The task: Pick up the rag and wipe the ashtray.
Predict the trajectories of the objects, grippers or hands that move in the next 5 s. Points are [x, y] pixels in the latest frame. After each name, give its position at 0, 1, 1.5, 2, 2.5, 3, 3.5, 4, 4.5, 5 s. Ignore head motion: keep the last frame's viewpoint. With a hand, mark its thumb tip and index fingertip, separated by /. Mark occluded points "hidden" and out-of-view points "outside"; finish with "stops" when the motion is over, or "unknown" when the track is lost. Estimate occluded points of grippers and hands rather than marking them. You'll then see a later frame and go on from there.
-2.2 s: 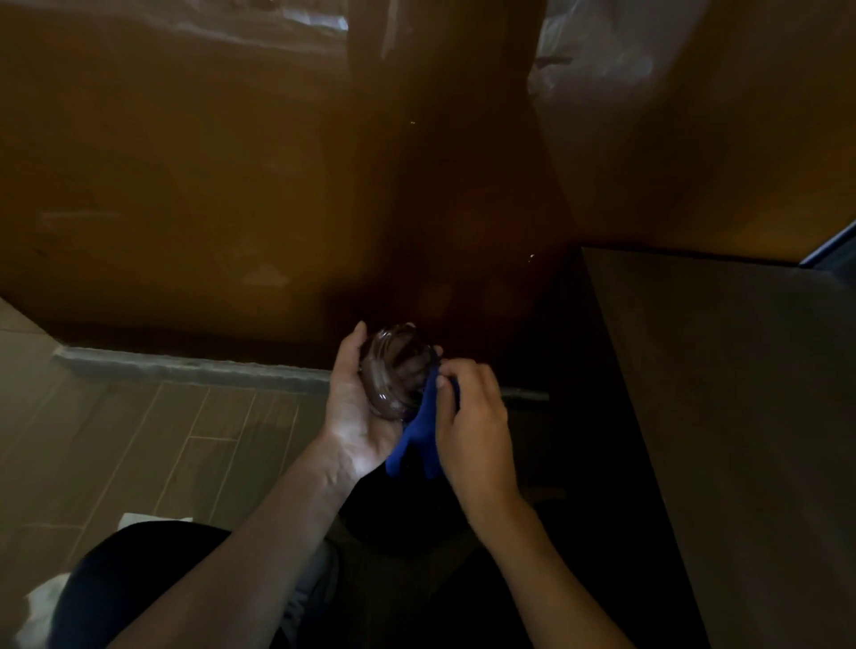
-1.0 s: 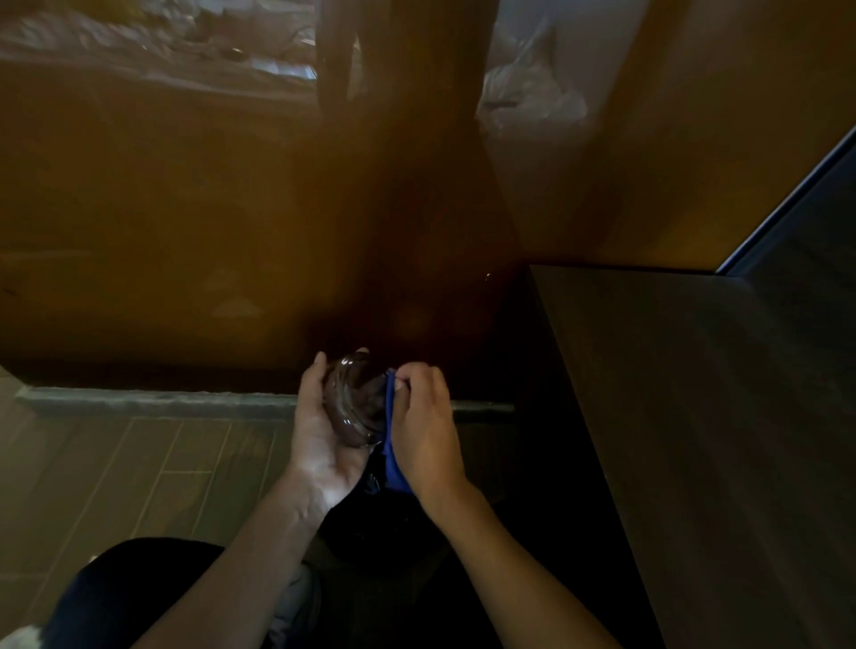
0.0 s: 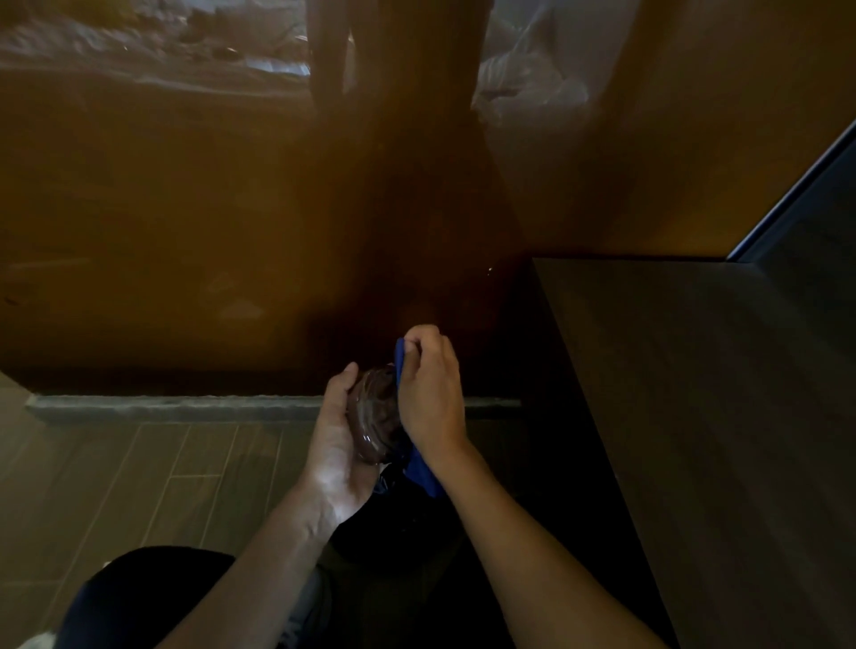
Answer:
round glass ashtray: [377, 413] [369, 404] [379, 417] [363, 401] [380, 415] [397, 429] [372, 427] [377, 422] [381, 418] [357, 424]
blue rag: [405, 428] [398, 447] [403, 463] [377, 420] [376, 370] [420, 426] [381, 375] [377, 402] [397, 431] [382, 468]
left hand: [354, 366]/[401, 380] [340, 362]/[404, 373] [366, 364]/[408, 380] [348, 357]/[389, 360] [374, 384]/[403, 385] [389, 378]/[412, 380] [340, 357]/[412, 381] [341, 358]/[409, 377] [365, 361]/[405, 379] [328, 377]/[364, 385]
right hand: [410, 340]/[401, 343] [410, 374]/[408, 355] [410, 358]/[397, 359] [381, 379]/[383, 365] [375, 383]/[367, 356] [402, 376]/[389, 377] [381, 394]/[373, 368] [363, 405]/[360, 380] [394, 365]/[367, 386] [386, 411]/[359, 419]

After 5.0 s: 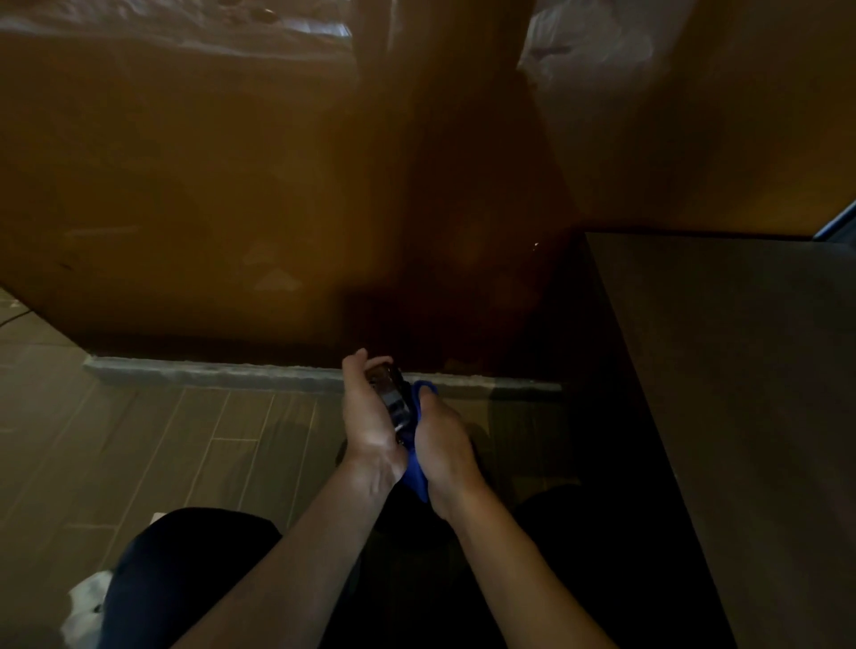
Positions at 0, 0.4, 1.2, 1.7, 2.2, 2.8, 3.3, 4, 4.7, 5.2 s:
round glass ashtray: [393, 401] [411, 387] [418, 421] [427, 382] [445, 369] [434, 389] [431, 400] [412, 388] [400, 365] [401, 353]
blue rag: [417, 448] [418, 449] [432, 413] [417, 453] [444, 437] [455, 422] [463, 368] [453, 355] [478, 349] [424, 370]
left hand: [364, 352]/[400, 362] [395, 336]/[405, 347] [401, 343]/[406, 356] [368, 343]/[406, 362] [427, 350]/[432, 353] [420, 338]/[429, 358] [418, 330]/[432, 351] [377, 329]/[415, 351] [352, 323]/[387, 335] [374, 334]/[396, 347]
right hand: [423, 390]/[394, 396] [444, 385]/[425, 382] [420, 392]/[409, 368] [448, 396]/[440, 391] [476, 368]/[462, 371] [464, 356]/[459, 367] [458, 360]/[453, 368] [445, 361]/[448, 360] [461, 369]/[464, 358] [404, 405]/[406, 406]

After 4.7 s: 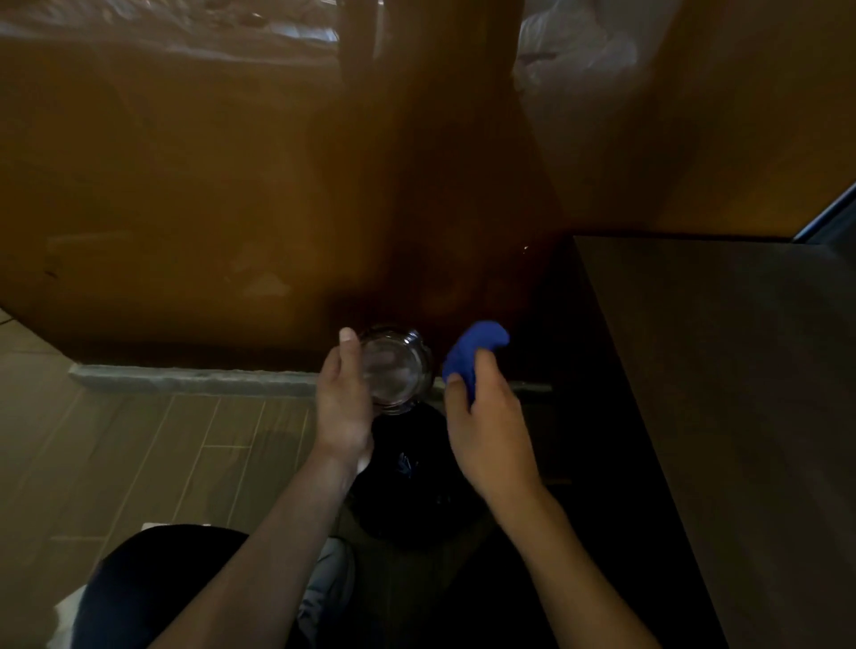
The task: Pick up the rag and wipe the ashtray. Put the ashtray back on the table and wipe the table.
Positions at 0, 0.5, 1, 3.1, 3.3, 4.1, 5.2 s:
round glass ashtray: [392, 369] [393, 358] [345, 358] [686, 337] stops
blue rag: [469, 353] [416, 374] [411, 421] hidden [611, 418] [841, 431] [420, 432]
left hand: [344, 328]/[379, 340] [366, 339]/[388, 352] [297, 326]/[321, 334] [662, 294]/[635, 311] [670, 250]/[647, 286] [389, 360]/[405, 377] [424, 392]/[420, 399]
right hand: [452, 373]/[455, 362] [396, 410]/[399, 410] [427, 399]/[419, 395] unknown

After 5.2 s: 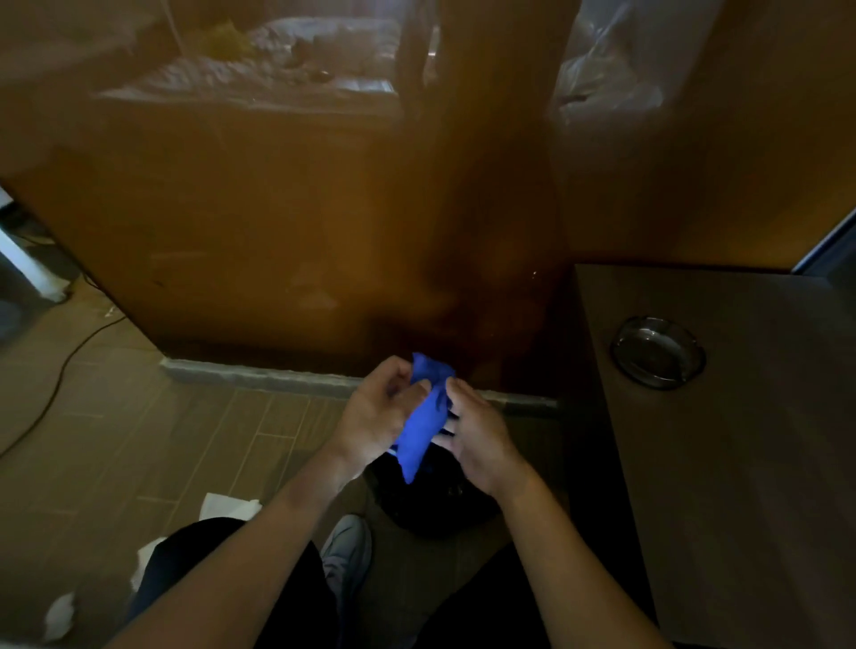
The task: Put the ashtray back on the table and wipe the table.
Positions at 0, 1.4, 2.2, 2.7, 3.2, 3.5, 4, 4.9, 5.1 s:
blue rag: [424, 412] [437, 418] [412, 444] [404, 447] [407, 410] [412, 400] [416, 410] [451, 395] [457, 399]
left hand: [428, 381]/[424, 387] [383, 379]/[386, 389] [427, 399]/[419, 385] [395, 408]/[412, 392] [360, 372]/[368, 364] [377, 367]/[382, 368] [404, 356]/[421, 381] [417, 377]/[415, 368] [429, 368]/[424, 383]
right hand: [442, 381]/[426, 376] [507, 343]/[515, 347] [447, 426]/[409, 415] [445, 419]/[431, 391] [441, 386]/[449, 369] [456, 372]/[457, 371] [454, 356]/[441, 371] [493, 380]/[488, 372] [502, 367]/[497, 376]

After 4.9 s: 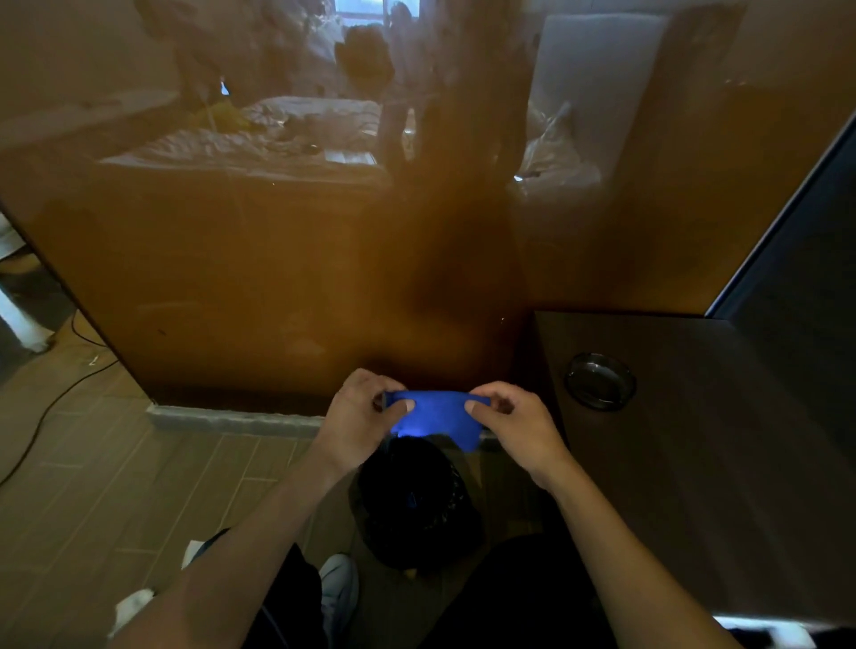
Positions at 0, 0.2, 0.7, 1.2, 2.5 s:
round glass ashtray: [599, 381] [599, 381] [599, 381] [599, 381] [731, 330]
blue rag: [437, 416] [442, 419] [517, 407] [682, 484] [760, 370]
left hand: [410, 402]/[408, 395] [420, 393]/[416, 406] [493, 391]/[477, 369] [656, 441]/[664, 410] [724, 350]/[720, 315]
right hand: [471, 402]/[466, 397] [477, 392]/[473, 399] [549, 402]/[559, 385] [711, 502]/[740, 492] [727, 372]/[741, 358]

